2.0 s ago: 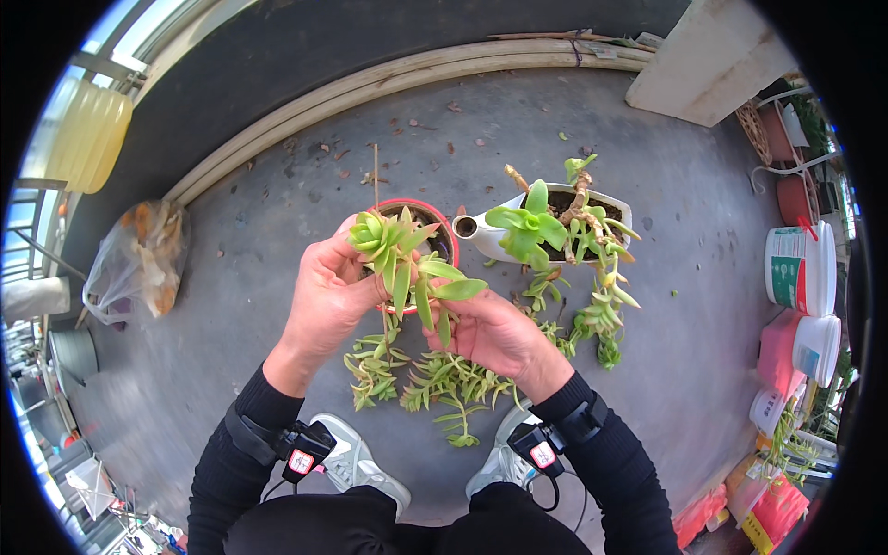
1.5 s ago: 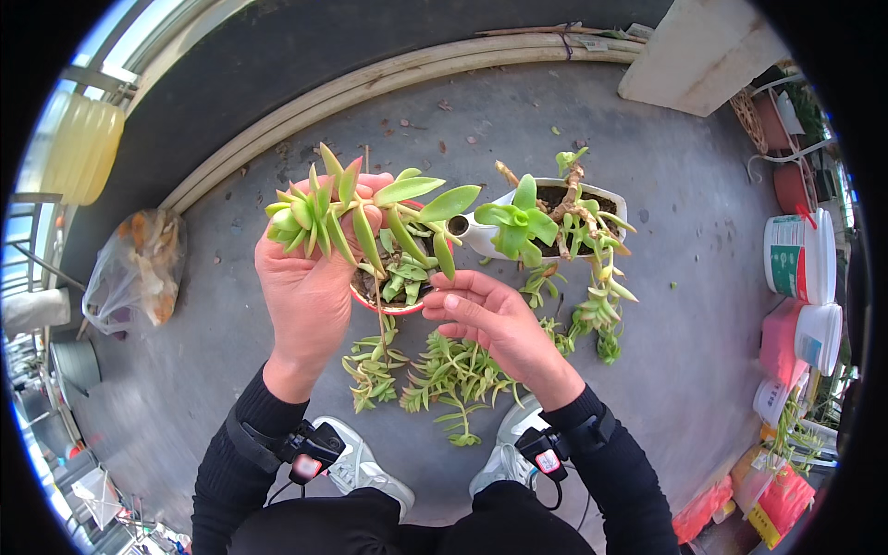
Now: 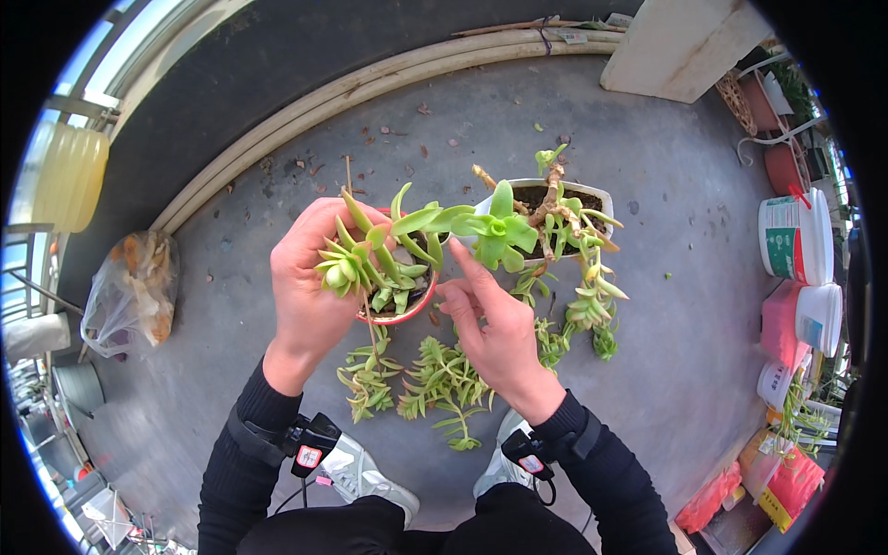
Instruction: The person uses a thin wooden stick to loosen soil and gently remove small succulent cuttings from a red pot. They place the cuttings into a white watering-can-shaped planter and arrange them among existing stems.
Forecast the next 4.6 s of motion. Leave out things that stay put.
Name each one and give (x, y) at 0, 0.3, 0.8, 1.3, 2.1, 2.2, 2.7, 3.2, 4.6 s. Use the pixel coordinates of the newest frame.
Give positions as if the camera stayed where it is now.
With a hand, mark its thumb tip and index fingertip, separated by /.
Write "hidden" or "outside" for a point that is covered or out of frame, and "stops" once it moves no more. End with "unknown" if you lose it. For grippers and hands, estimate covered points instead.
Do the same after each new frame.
long leafy succulent cutting: (375, 243) (369, 240) (378, 238) (377, 239) (325, 297) (325, 295) (317, 289) (320, 287) (324, 286)
left hand: (388, 238)/(380, 222) (388, 240)/(381, 229) (401, 241)/(399, 207) (405, 247)/(399, 201) (338, 300)/(352, 267) (335, 297)/(350, 268) (315, 288)/(338, 273) (326, 288)/(344, 276) (331, 285)/(343, 278)
right hand: (453, 292)/(458, 240) (450, 289)/(456, 244) (445, 262)/(432, 259) (433, 268)/(426, 260) (400, 309)/(416, 283) (403, 307)/(417, 283) (428, 300)/(423, 272) (399, 329)/(398, 304) (412, 320)/(402, 320)

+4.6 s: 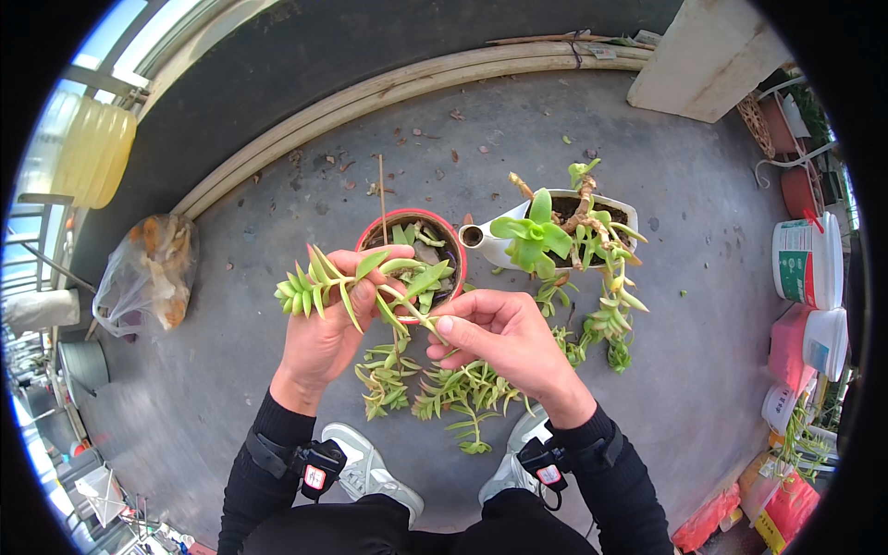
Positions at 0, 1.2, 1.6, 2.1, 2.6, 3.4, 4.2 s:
long leafy succulent cutting: (355, 280) (361, 284) (372, 240) (401, 245) (404, 248) (423, 256) (426, 252)
left hand: (364, 280)/(376, 273) (345, 327)/(332, 211) (374, 302)/(358, 225) (401, 300)/(390, 245) (402, 306)/(402, 261) (421, 309)/(384, 198) (371, 256)/(395, 209)
right hand: (441, 320)/(429, 320) (447, 308)/(446, 292) (461, 287)/(462, 260) (479, 306)/(477, 289) unknown

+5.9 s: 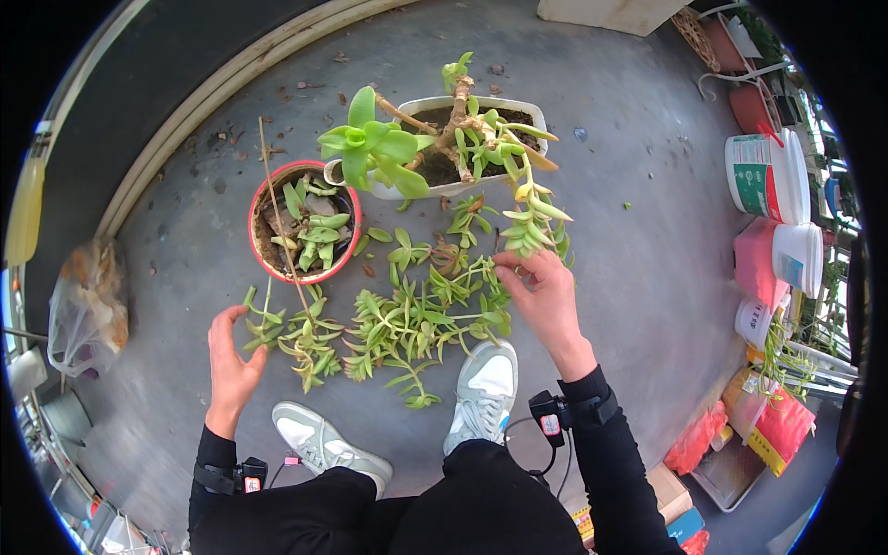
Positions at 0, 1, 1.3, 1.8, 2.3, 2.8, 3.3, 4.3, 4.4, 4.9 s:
small succulent rosette cutting: hidden hidden hidden hidden (392, 302) (348, 292) (331, 301) (301, 292) (300, 292) (259, 277)
left hand: (257, 343)/(244, 311) (371, 349)/(383, 315) (364, 341)/(361, 319) (374, 320)/(373, 297) (404, 328)/(404, 279) (357, 294)/(352, 289) (343, 305)/(338, 303) (313, 297)/(308, 290) (312, 298)/(307, 289) (275, 286)/(272, 286)
right hand: (501, 270)/(503, 257) (544, 234)/(536, 229) (535, 271)/(511, 253) (486, 284)/(481, 270) (424, 304)/(420, 288) (378, 290)/(368, 272) (359, 308)/(357, 295) (377, 284)/(368, 259) (363, 291)/(359, 281) (429, 282)/(416, 262)

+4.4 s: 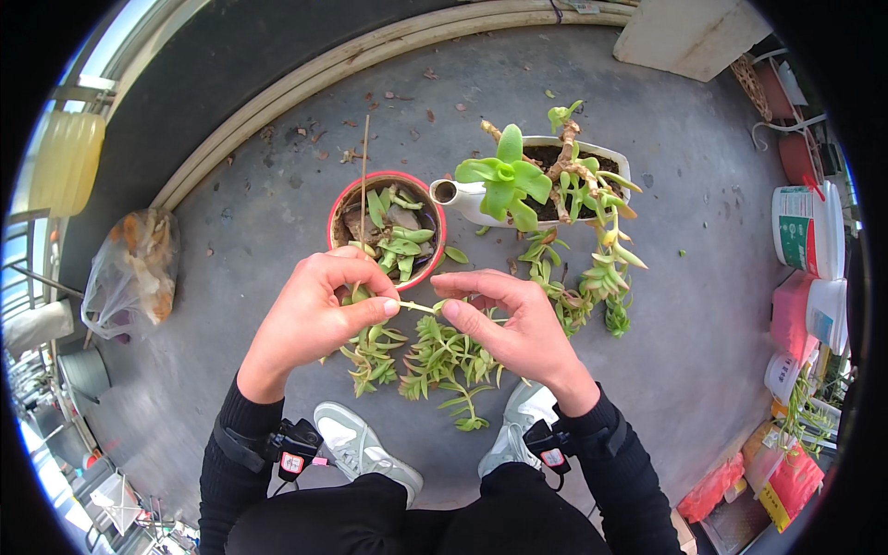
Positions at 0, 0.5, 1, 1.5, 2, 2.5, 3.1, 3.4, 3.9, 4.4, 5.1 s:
small succulent rosette cutting: (382, 300) (343, 279) (379, 269) (389, 248) (383, 182) (409, 195) (424, 224) (437, 223) (421, 165) (424, 206) (414, 230)
left hand: (393, 308)/(388, 298) (358, 290)/(353, 289) (384, 294)/(389, 282) (384, 297)/(393, 261) (378, 203)/(377, 173) (389, 194)/(403, 173) (410, 203)/(418, 194) (412, 206)/(427, 194) (422, 191)/(424, 169) (425, 202)/(426, 178) (371, 188)/(418, 186)
right hand: (447, 308)/(442, 297) (502, 307)/(493, 287) (441, 308)/(416, 302) (429, 292)/(423, 268) (441, 282)/(450, 239) (451, 278)/(458, 242) (462, 260)/(468, 223) (458, 260)/(466, 221) (455, 258)/(464, 220) (454, 257)/(464, 216) (467, 251)/(462, 218)

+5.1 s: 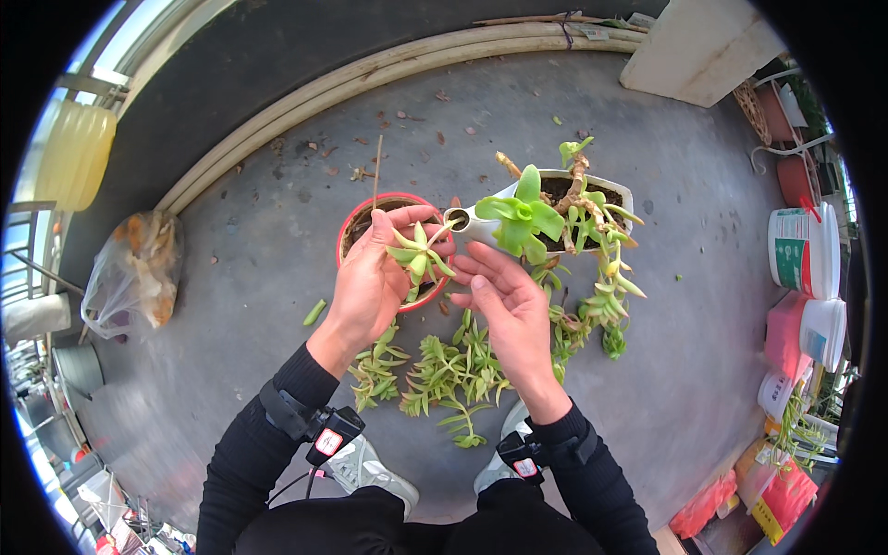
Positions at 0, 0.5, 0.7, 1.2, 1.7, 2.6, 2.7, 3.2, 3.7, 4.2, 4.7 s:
small succulent rosette cutting: (422, 251) (364, 270) (371, 342) (332, 345) stops
thin wooden stick: (376, 187) (376, 187) (376, 187) (375, 233) (182, 282) (249, 281) (247, 278) (290, 357) (378, 434) (308, 419) (269, 226)
white watering-can-shaped planter with succulents: (554, 212) (554, 212) (554, 212) (554, 212) (554, 212) (554, 212) (550, 208) (549, 206) (544, 204) stops
left hand: (385, 211)/(429, 209) (357, 268)/(375, 216) (394, 358)/(395, 308) (366, 266)/(374, 247) (184, 278)/(225, 256) (358, 265)/(362, 260) (360, 269)/(363, 268) (400, 329)/(392, 312) (424, 396)/(414, 370) (398, 364)/(386, 346) (297, 206)/(332, 235)
right hand: (474, 275)/(469, 242) (484, 290)/(474, 266) (498, 312)/(488, 293) (498, 316)/(491, 301) (487, 315)/(477, 299) (473, 316)/(464, 299) (474, 313)/(464, 295) (485, 254)/(459, 234) (481, 254)/(458, 236) (476, 254)/(453, 236) (472, 256)/(449, 235)

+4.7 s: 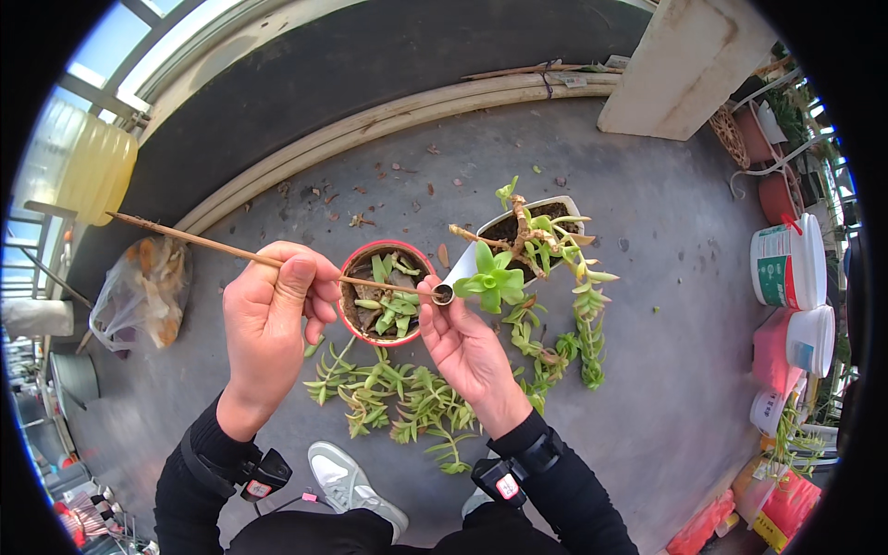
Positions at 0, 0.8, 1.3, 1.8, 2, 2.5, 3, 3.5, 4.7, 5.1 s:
thin wooden stick: (284, 265) (291, 298) (279, 304) (300, 401) (308, 411) (304, 400) (298, 378) (264, 321) (271, 301) (266, 382)
left hand: (308, 251)/(334, 276) (280, 283)/(316, 290) (289, 294)/(323, 298) (362, 381)/(363, 360) (370, 382)/(370, 362) (368, 371)/(367, 361) (374, 328)/(381, 321) (332, 309)/(346, 298) (280, 277)/(318, 289) (365, 358)/(364, 335)

